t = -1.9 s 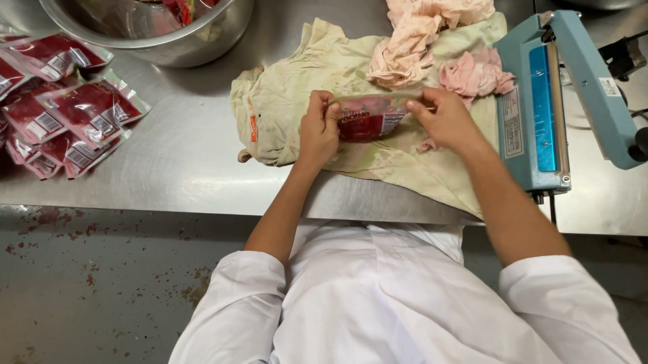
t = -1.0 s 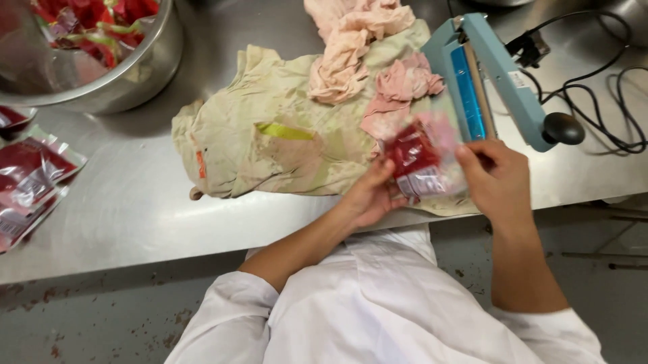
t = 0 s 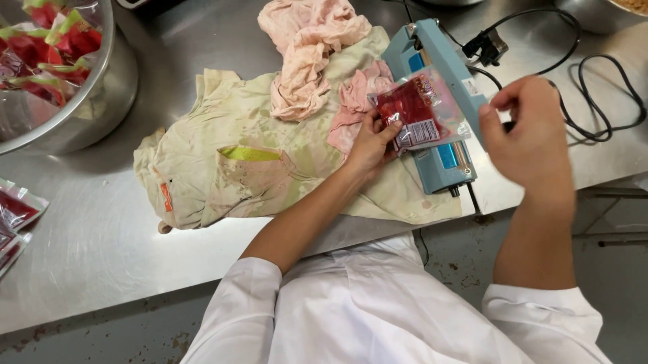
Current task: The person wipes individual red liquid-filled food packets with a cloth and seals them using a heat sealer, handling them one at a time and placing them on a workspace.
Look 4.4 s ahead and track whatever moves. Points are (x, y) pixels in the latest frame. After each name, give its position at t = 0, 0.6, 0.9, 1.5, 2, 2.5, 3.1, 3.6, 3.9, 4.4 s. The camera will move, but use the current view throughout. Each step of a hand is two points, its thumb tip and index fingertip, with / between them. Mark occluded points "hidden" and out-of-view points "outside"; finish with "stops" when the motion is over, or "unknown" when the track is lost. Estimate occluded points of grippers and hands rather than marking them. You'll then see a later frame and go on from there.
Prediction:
red liquid-filled packet: (417, 109) (409, 114) (407, 115) (408, 115) (404, 120) (403, 117) (357, 114) (264, 154) stops
small pink wiping cloth: (358, 103) (358, 103) (358, 103) (358, 103) (358, 103) (358, 103) (358, 103) (352, 109) (321, 97) (311, 98)
blue heat sealer with lever arm: (444, 101) (438, 103) (437, 107) (439, 105) (435, 111) (435, 108) (442, 102) (437, 93) stops
left hand: (399, 122)/(385, 107) (394, 116)/(390, 109) (392, 123)/(388, 112) (395, 124)/(388, 111) (392, 123)/(388, 111) (390, 121)/(388, 111) (349, 115)/(340, 96) (277, 97)/(277, 73) (338, 89)/(348, 75) (277, 153)/(276, 147)
right hand: (506, 105)/(511, 103) (479, 156)/(477, 147) (481, 156)/(478, 148) (493, 142)/(485, 136) (478, 155)/(470, 158) (479, 155)/(469, 154) (509, 105)/(504, 93) (357, 99)/(360, 85) (335, 106)/(329, 81) (313, 85)/(317, 80)

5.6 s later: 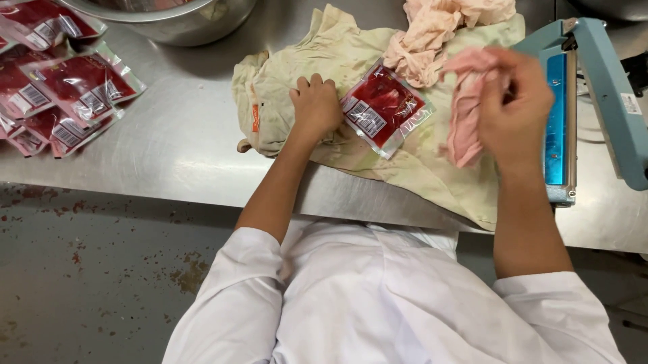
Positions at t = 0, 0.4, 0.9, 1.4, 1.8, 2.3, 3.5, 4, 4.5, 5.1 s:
red liquid-filled packet: (385, 107) (390, 108) (394, 109) (388, 109) (346, 115) (338, 113) (330, 117) (322, 111) (317, 105) (326, 109)
small pink wiping cloth: (469, 99) (451, 123) (451, 122) (450, 122) (395, 95) (345, 87) (342, 91) (367, 113) (355, 106) (371, 121)
left hand: (331, 104)/(332, 102) (359, 88)/(357, 78) (377, 68)/(378, 68) (354, 104)/(345, 104) (308, 120)/(304, 123) (297, 126)/(301, 129) (292, 125)/(295, 130) (286, 116)/(283, 124) (335, 113)/(339, 87) (340, 163)/(335, 149)
right hand: (486, 83)/(480, 66) (426, 141)/(426, 116) (435, 138)/(427, 118) (436, 140)/(427, 120) (382, 109)/(373, 87) (329, 121)/(316, 112) (348, 104)/(336, 82) (352, 146)/(347, 117) (367, 118)/(362, 89) (360, 146)/(357, 124)

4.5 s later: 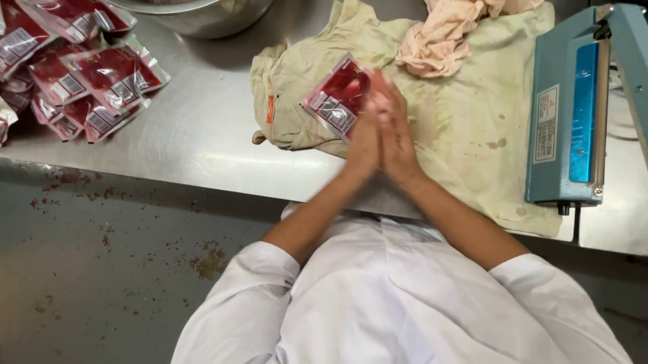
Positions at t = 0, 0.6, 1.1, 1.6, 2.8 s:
red liquid-filled packet: (341, 97) (349, 103) (356, 102) (352, 99) (350, 98)
small pink wiping cloth: (379, 99) (391, 117) (427, 117) (431, 115) (428, 137)
left hand: (359, 105)/(364, 79) (361, 158)/(356, 143) (371, 102)/(380, 78) (384, 131)/(377, 108) (353, 148)/(355, 143)
right hand: (391, 111)/(387, 82) (382, 141)/(379, 119) (420, 135)/(418, 108) (417, 135)/(419, 106) (384, 144)/(375, 126)

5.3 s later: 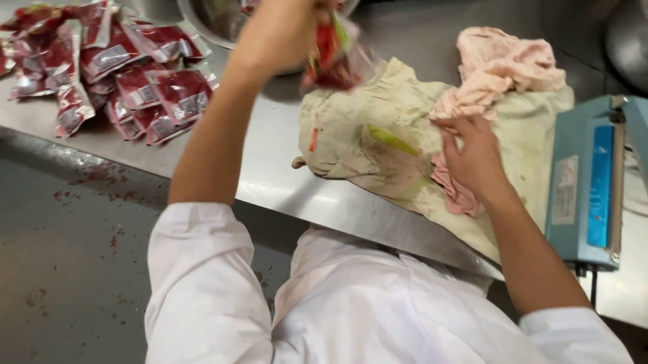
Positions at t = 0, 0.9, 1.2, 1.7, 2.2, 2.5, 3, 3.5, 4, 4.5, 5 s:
red liquid-filled packet: hidden (398, 147) (401, 149) (394, 140) (398, 146) (398, 147) (375, 147) (388, 159) (388, 153) (399, 150) (388, 157)
small pink wiping cloth: (456, 184) (456, 184) (456, 184) (456, 184) (456, 184) (434, 176) (355, 128) (379, 141) (412, 150) (443, 127) (398, 159)
right hand: (441, 139)/(439, 123) (427, 146)/(428, 147) (431, 150)/(429, 149) (435, 136)/(435, 135) (436, 147)/(435, 146) (443, 185)/(452, 174) (422, 138)/(432, 138) (383, 147)/(382, 139) (410, 156)/(418, 149) (427, 161)/(439, 146) (414, 153)/(411, 151)

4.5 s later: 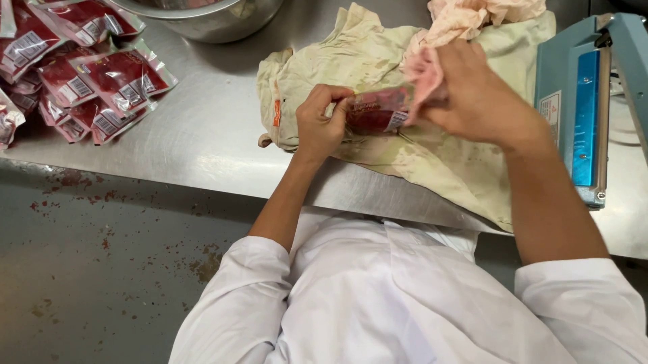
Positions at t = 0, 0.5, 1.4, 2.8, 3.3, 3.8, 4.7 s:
red liquid-filled packet: (379, 110) (368, 120) (378, 101) (395, 114) (391, 122) (402, 114) (397, 122)
small pink wiping cloth: (423, 79) (378, 121) (493, 92) (482, 95) (375, 91) (433, 101) (396, 120)
left hand: (347, 99)/(351, 99) (348, 104)/(351, 106) (337, 83)/(337, 86) (363, 89)/(369, 86) (364, 87)/(368, 88) (377, 91)/(376, 95) (376, 103)/(376, 102)
right hand: (410, 119)/(422, 101) (396, 111)/(393, 110) (420, 88)/(419, 95) (491, 77)/(487, 61) (377, 124)/(382, 108) (424, 125)/(437, 120) (413, 117)/(420, 114)

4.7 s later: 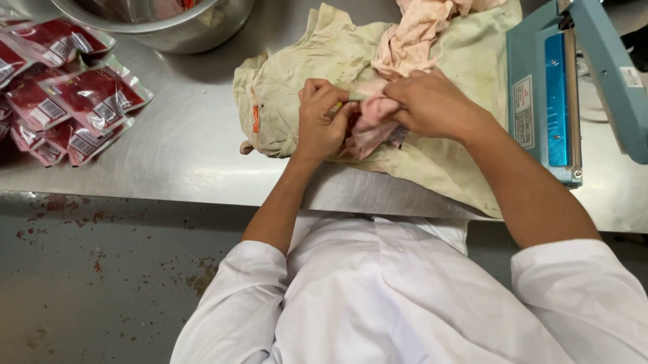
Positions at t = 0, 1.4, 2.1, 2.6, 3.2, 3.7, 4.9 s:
red liquid-filled packet: (373, 121) (533, 154) (528, 102) (524, 101) (522, 97) (520, 98) (522, 89)
small pink wiping cloth: (375, 118) (434, 86) stops
blue heat sealer with lever arm: (572, 89) (572, 89) (579, 100) (572, 98) (567, 94) (565, 96) (580, 86)
left hand: (350, 104)/(350, 103) (501, 149)/(498, 134) (505, 104)/(492, 79) (509, 100)/(487, 84) (508, 110)/(496, 89) (510, 106)/(496, 88) (503, 100)/(494, 72)
right hand: (388, 115)/(396, 111) (586, 156)/(593, 173) (631, 147)/(636, 132) (605, 163)/(605, 151) (605, 156)/(601, 148) (605, 156)/(593, 151) outside/(630, 124)

